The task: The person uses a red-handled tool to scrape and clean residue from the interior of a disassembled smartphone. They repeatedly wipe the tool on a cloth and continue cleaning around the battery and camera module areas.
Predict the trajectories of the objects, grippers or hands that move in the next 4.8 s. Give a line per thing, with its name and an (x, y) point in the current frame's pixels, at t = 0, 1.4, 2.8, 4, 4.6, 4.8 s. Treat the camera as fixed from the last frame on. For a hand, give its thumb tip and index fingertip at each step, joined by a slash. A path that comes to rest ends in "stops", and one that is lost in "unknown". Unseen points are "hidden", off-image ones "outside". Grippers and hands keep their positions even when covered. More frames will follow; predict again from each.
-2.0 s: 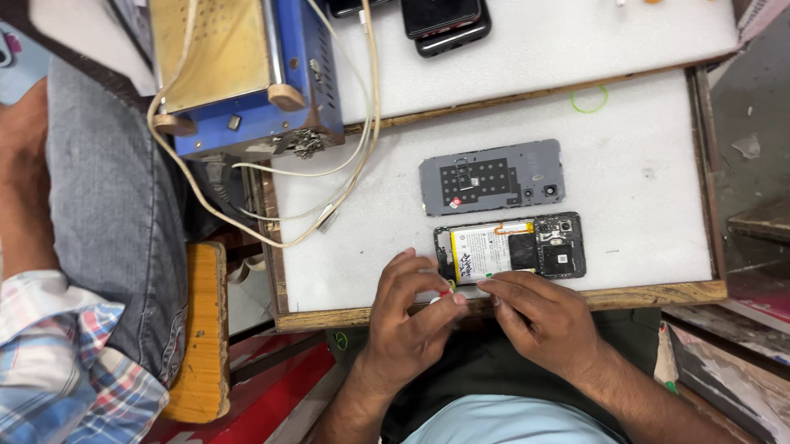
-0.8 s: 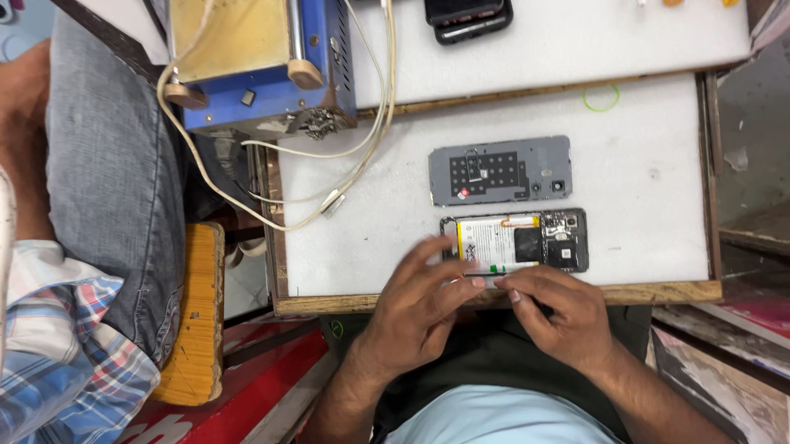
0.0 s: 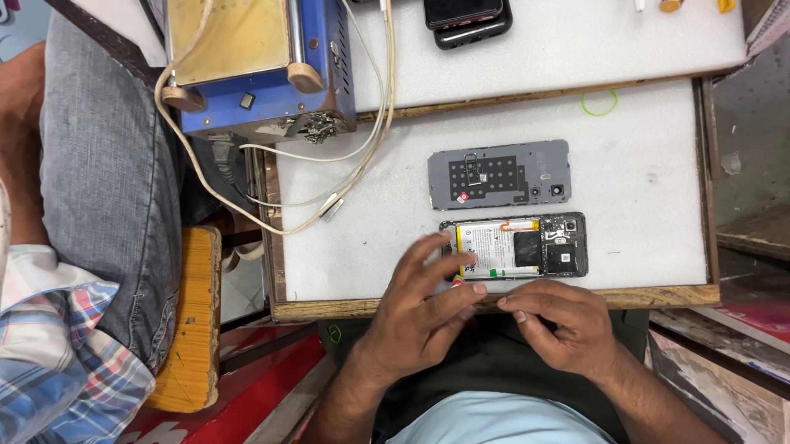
red-handled precision screwdriver: (458, 284) (454, 288) (451, 285) (424, 187) (440, 167) (482, 212)
left hand: (469, 311)/(476, 293) (461, 294)/(480, 287) (452, 305)/(480, 289) (430, 199)/(393, 157) (449, 179)/(412, 131) (500, 227)/(454, 173)
right hand: (519, 310)/(507, 302) (554, 327)/(544, 325) (555, 328)/(543, 326) (596, 264)/(595, 251) stops

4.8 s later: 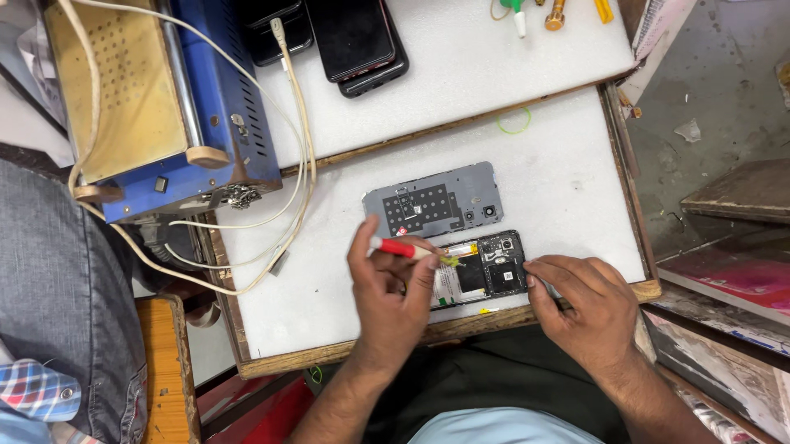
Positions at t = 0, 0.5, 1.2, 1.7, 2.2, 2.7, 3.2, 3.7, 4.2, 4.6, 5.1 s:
red-handled precision screwdriver: (410, 250) (442, 251) (438, 252) (446, 254) (490, 289) (491, 286) (482, 278) (482, 269) (491, 277) (503, 275) (494, 273)
left hand: (430, 261)/(376, 218) (462, 262)/(421, 219) (464, 256)/(412, 218) (468, 257)/(422, 223) (516, 296)/(520, 295) (505, 306)/(511, 303) (503, 284)/(515, 274) (496, 276)/(516, 266) (509, 282)/(532, 272) (507, 300)/(529, 285) (482, 290)/(518, 273)
right hand: (533, 276)/(531, 264) (536, 275)/(536, 264) (533, 275)/(533, 266) (532, 274)/(533, 261) (522, 276)/(522, 248) (529, 275)/(530, 257) stops

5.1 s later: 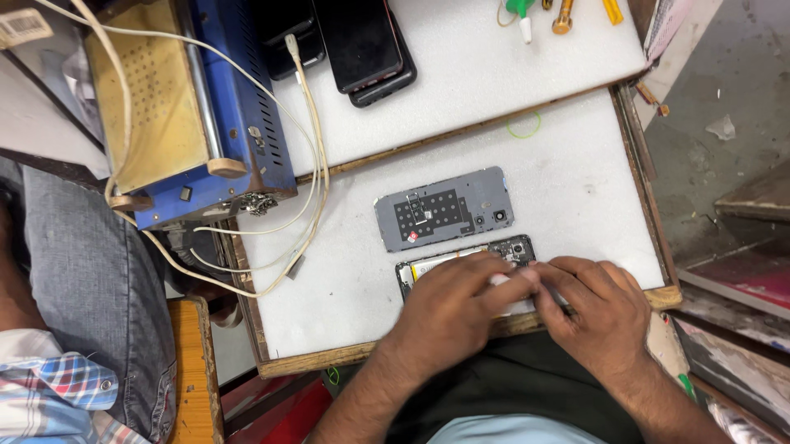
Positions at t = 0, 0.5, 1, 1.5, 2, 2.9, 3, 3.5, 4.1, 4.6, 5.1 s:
red-handled precision screwdriver: (500, 280) (374, 210) (440, 231) (449, 235) (442, 231) (464, 250) (491, 262) (464, 247) (504, 265) (492, 257) (480, 250)
left hand: (489, 296)/(523, 279) (383, 212)/(345, 184) (463, 236)/(416, 200) (472, 239)/(428, 204) (464, 232)/(421, 199) (494, 244)/(461, 226) (515, 266)/(515, 255) (479, 247)/(455, 226) (508, 279)/(522, 269) (500, 259)/(495, 239) (495, 253)/(481, 231)

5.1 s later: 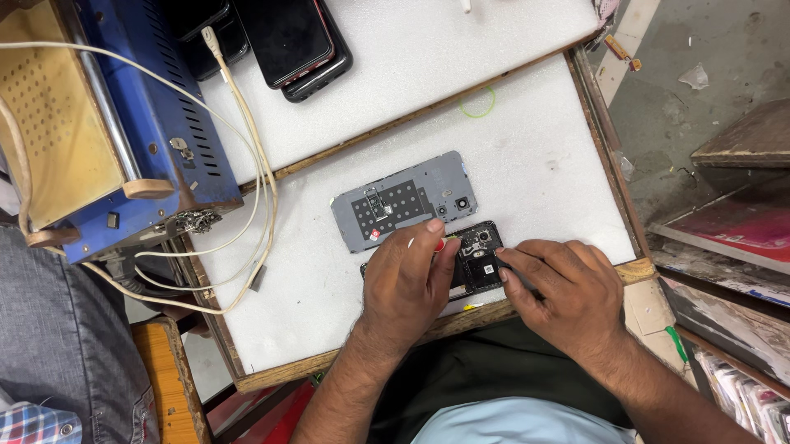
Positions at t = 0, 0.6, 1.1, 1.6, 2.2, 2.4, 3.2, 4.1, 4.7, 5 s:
red-handled precision screwdriver: (438, 244) hidden hidden hidden (459, 250) (456, 251) (444, 259) (345, 205) (427, 262) (441, 263)
left hand: (457, 244)/(434, 226) (462, 261)/(471, 241) (469, 247)/(470, 224) (466, 245)/(475, 234) (461, 268)/(495, 250) (458, 258)/(479, 245) (458, 270)/(478, 255) (362, 206)/(321, 179) (456, 265)/(403, 226) (471, 265)/(418, 227)
right hand: (503, 269)/(506, 252) (505, 268)/(508, 250) (508, 269)/(508, 251) (508, 269)/(507, 251) (506, 271)/(509, 253) (507, 273)/(506, 254) (506, 272)/(506, 253) (508, 272)/(507, 256) (505, 286)/(506, 265) (504, 287)/(506, 279)

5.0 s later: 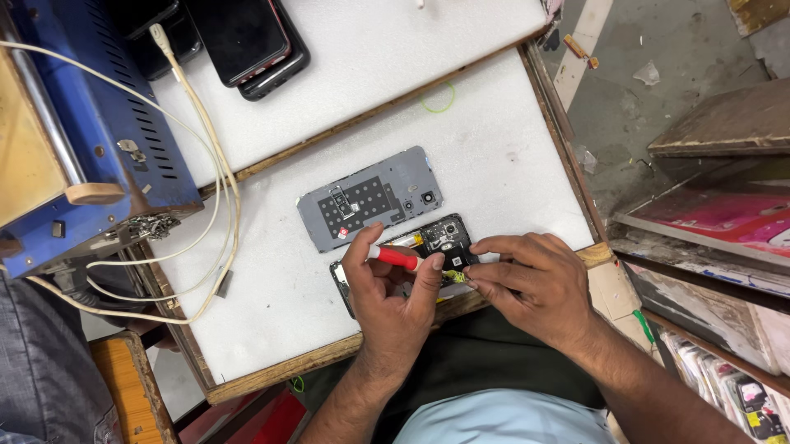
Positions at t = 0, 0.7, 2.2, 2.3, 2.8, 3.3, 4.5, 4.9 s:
red-handled precision screwdriver: (407, 261) (409, 299) (444, 303) (445, 303) (431, 302) (432, 308) (445, 307) (459, 313)
thin metal tweezers: (494, 286) (496, 282) (495, 273) (498, 273) (500, 256) (493, 245) stops
left hand: (437, 262)/(383, 227) (438, 291)/(386, 295) (449, 318)/(455, 311) (462, 314)/(476, 310) (456, 314)/(468, 303) (460, 321)/(469, 310) (463, 325)/(476, 323) (462, 329)/(489, 322)
right hand: (471, 282)/(473, 274) (472, 289)/(468, 252) (479, 266)/(473, 248) (478, 268)/(474, 249) (480, 261)/(468, 207) (471, 247)/(460, 219) stops

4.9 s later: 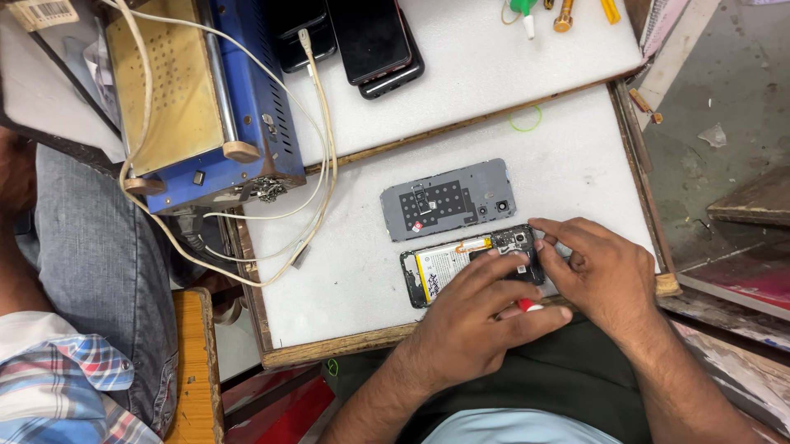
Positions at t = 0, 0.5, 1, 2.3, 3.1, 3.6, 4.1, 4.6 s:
red-handled precision screwdriver: (527, 305) (376, 179) (401, 204) (528, 230) hidden hidden hidden (552, 228)
left hand: (526, 322)/(558, 314) (388, 184)/(355, 153) (419, 208)/(371, 175) (543, 239)/(554, 216) (545, 238)/(584, 220) (548, 238)/(582, 212) (549, 239)/(583, 213) (563, 243)/(600, 225)
right hand: (539, 249)/(536, 225) (541, 251)/(536, 228) (548, 244)/(542, 223) (544, 248)/(550, 234) (546, 251)/(557, 241) (547, 250)/(557, 238) (549, 249)/(558, 239) (552, 254)/(564, 246)

